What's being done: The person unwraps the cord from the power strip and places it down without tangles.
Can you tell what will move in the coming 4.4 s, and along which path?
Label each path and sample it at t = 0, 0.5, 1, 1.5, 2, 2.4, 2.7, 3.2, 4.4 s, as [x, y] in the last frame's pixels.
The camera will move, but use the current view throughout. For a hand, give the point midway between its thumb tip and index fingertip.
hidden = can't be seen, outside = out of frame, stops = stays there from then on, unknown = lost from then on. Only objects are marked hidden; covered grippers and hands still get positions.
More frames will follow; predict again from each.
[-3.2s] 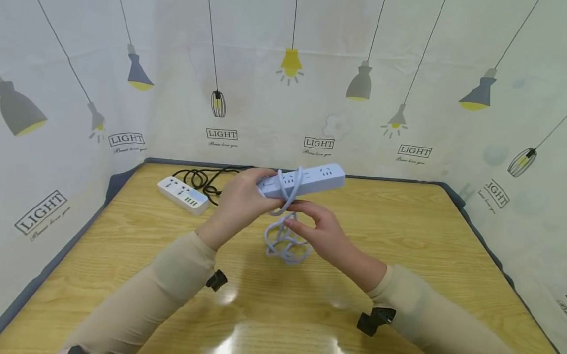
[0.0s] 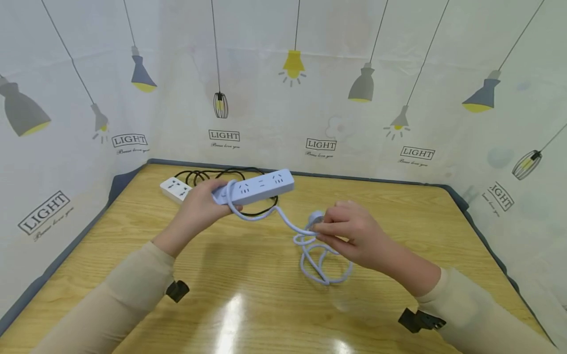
pale blue power strip with cord: [254, 188] [252, 202] [261, 220] [277, 219] [270, 187] [251, 171] [238, 168] [205, 166] [187, 185]
left hand: [239, 197] [238, 207] [245, 218] [259, 220] [257, 202] [244, 190] [240, 187] [226, 175] [209, 196]
right hand: [313, 232] [325, 206] [337, 176] [344, 167] [342, 178] [342, 190] [345, 192] [357, 194] [378, 179]

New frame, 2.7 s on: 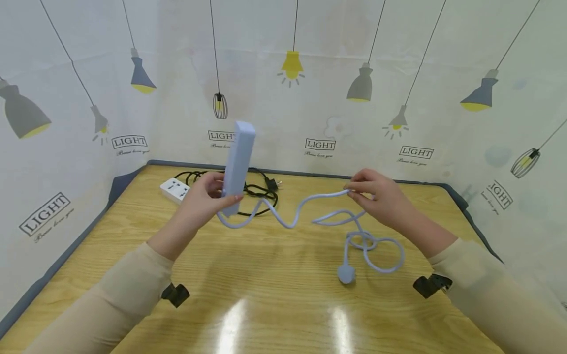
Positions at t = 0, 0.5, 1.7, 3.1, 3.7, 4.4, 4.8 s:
pale blue power strip with cord: [237, 168] [205, 167] [187, 185] [259, 186] [286, 204] [307, 227] [315, 234]
left hand: [239, 187] [226, 176] [208, 196] [248, 195] [273, 208] [294, 226] [300, 229]
right hand: [344, 192] [357, 193] [377, 178] [389, 188] [384, 200] [362, 206] [354, 208]

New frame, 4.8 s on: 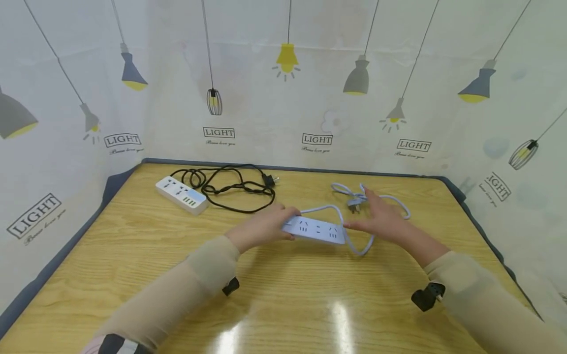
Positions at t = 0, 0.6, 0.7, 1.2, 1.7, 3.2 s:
pale blue power strip with cord: [314, 230] [321, 233] [321, 233] [326, 231] [333, 223] [345, 197]
left hand: [298, 225] [303, 227] [304, 228] [302, 228] [309, 224] [321, 193]
right hand: [352, 203] [350, 204] [350, 204] [355, 206] [358, 205] [375, 188]

